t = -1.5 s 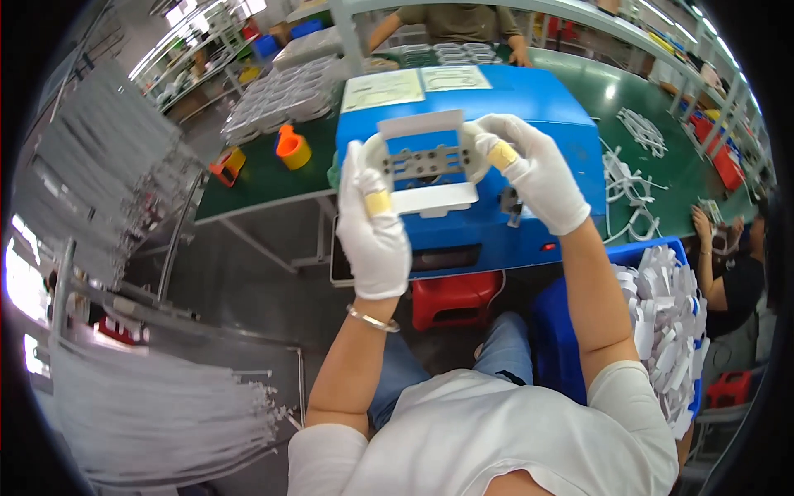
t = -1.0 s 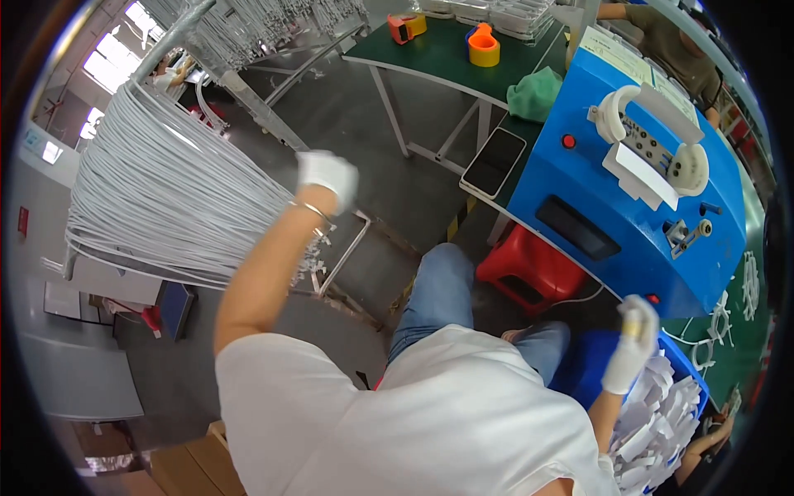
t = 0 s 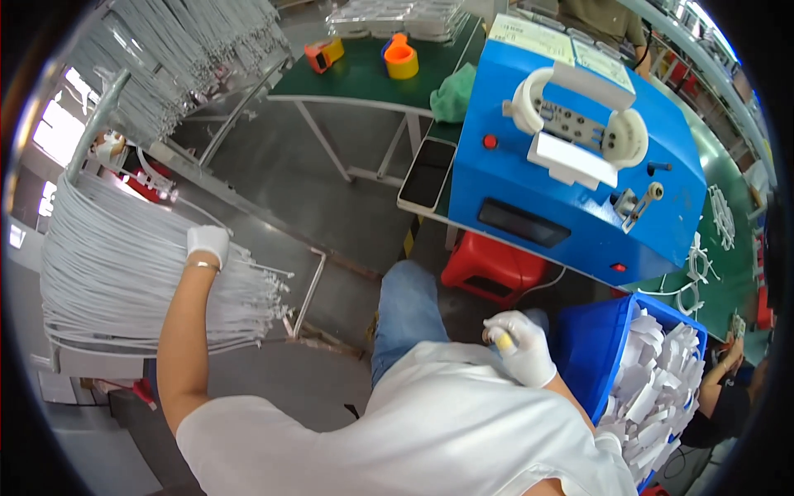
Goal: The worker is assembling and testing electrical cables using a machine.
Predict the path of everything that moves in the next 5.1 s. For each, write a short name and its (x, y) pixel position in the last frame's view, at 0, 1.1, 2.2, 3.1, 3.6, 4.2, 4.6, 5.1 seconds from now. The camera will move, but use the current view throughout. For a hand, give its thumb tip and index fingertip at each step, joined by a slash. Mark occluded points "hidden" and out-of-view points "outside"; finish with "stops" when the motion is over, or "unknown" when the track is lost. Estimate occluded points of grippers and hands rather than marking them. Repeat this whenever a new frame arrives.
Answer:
white cable: (230, 254) (488, 300) (667, 274) (653, 163) (623, 144) (616, 146) (612, 154) (611, 160)
left hand: (223, 240)/(225, 241) (502, 277)/(502, 276) (434, 331)/(433, 341) (556, 234)/(572, 217) (537, 52)/(559, 56) (557, 86)/(553, 77) (556, 63)/(557, 41) (562, 89)/(523, 87)
right hand: (495, 332)/(492, 326) (524, 270)/(515, 270) (668, 186)/(666, 196) (693, 184)/(693, 183) (627, 81)/(616, 59) (587, 86)/(583, 92) (590, 90)/(586, 86) (578, 86)/(582, 87)

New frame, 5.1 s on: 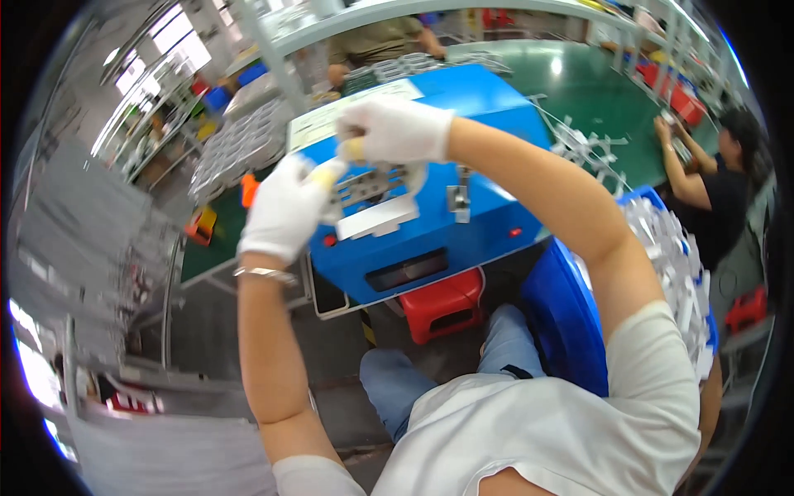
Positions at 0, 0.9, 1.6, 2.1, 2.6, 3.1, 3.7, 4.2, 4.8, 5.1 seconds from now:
white paper cable sleeve: hidden hidden (448, 101) (367, 216) stops
white cable: hidden hidden hidden hidden hidden (210, 427) (327, 380) (356, 376) (463, 309) (525, 144)
left hand: (337, 167)/(315, 188) (231, 265)/(231, 245) (462, 183)/(424, 163) (300, 176)/(288, 167) (300, 335)/(291, 338) (216, 416)/(215, 414) (401, 344)/(401, 344) (437, 337)/(439, 318) (298, 200)/(298, 198) (288, 239)/(288, 230)
right hand: (343, 157)/(350, 151) (652, 212)/(659, 207) (506, 173)/(484, 141) (409, 148)/(404, 131) (513, 186)/(496, 175) (464, 259)/(454, 255) (432, 343)/(418, 325) (403, 307)/(410, 320) (471, 268)/(468, 281) (500, 131)/(507, 139)

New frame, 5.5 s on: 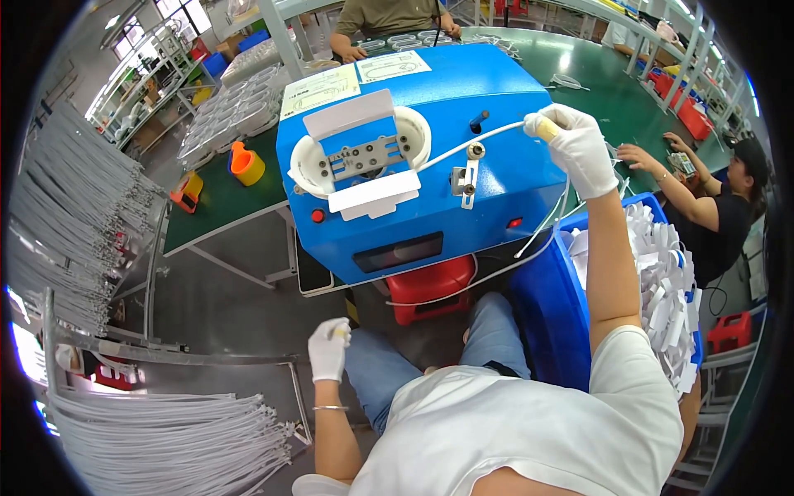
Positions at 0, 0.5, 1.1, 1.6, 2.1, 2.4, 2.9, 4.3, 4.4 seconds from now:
white paper cable sleeve: (373, 193) (373, 193) (373, 193) (378, 193) (380, 194) (378, 191) (426, 118) (567, 149) (567, 149)
white cable: (552, 136) (458, 150) (418, 133) (420, 137) (416, 152) (418, 142) (460, 90) (568, 169) (568, 169)
left hand: (341, 324)/(345, 320) (377, 351)/(386, 326) (317, 115)/(338, 100) (331, 136)/(328, 124) (320, 115)/(310, 99) (330, 135)/(322, 118) (238, 144)/(248, 124) (242, 218)/(244, 198) (247, 218)/(251, 198)
right hand: (528, 121)/(529, 130) (527, 155)/(527, 166) (383, 66)/(371, 51) (369, 99)/(373, 104) (361, 114)/(355, 108) (351, 116)/(356, 111) (458, 43)/(449, 38) (645, 206)/(644, 204) (639, 229)/(639, 226)

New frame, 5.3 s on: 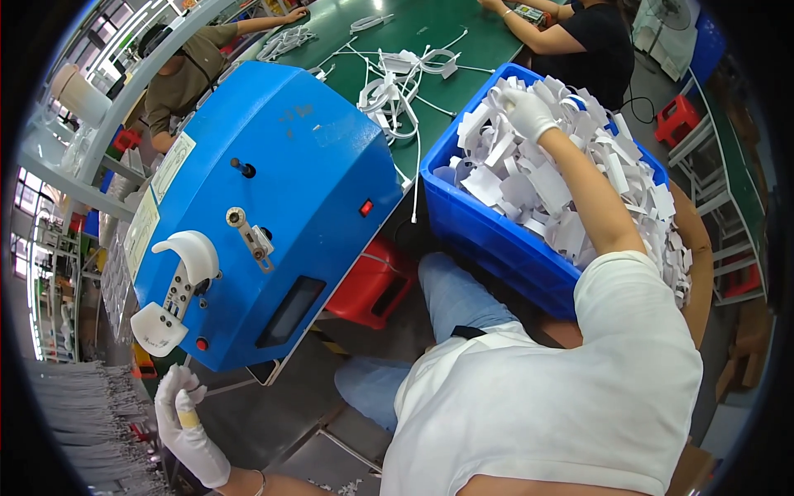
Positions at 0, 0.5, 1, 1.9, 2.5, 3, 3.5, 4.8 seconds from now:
white paper cable sleeve: hidden (475, 114) (444, 89) (201, 321) stops
white cable: hidden hidden hidden hidden hidden (259, 471) (317, 407) (377, 165)
left hand: (177, 391)/(173, 369) (201, 386)/(198, 366) (236, 361)/(236, 343) (146, 330)/(142, 318) outside (276, 433)/(277, 432) (271, 358)/(270, 346) (389, 388)/(401, 385)
right hand: (504, 108)/(500, 103) (474, 96)/(478, 92) (458, 72)/(459, 70) (180, 232)/(182, 223) (341, 288)/(334, 287) (355, 382)/(342, 376) (285, 363)/(301, 364) (277, 128)/(291, 124)

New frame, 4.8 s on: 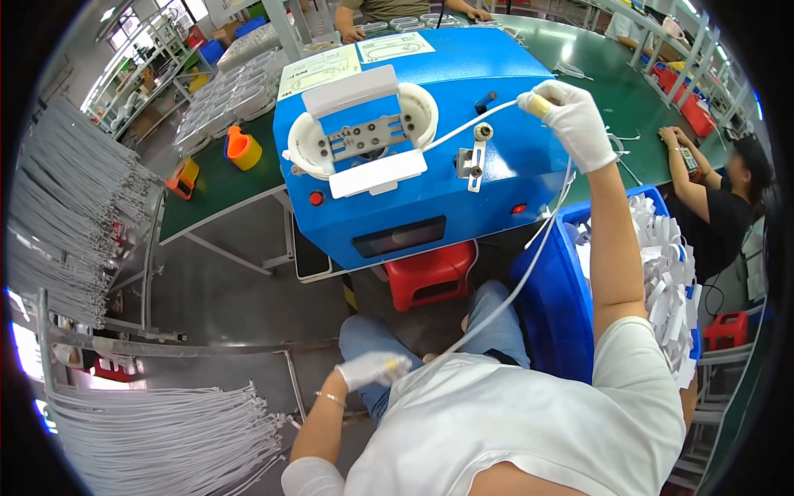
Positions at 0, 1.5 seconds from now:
white cable: (564, 186) (417, 133)
left hand: (403, 360)/(410, 366) (288, 110)/(302, 94)
right hand: (520, 101)/(526, 107) (380, 71)/(373, 65)

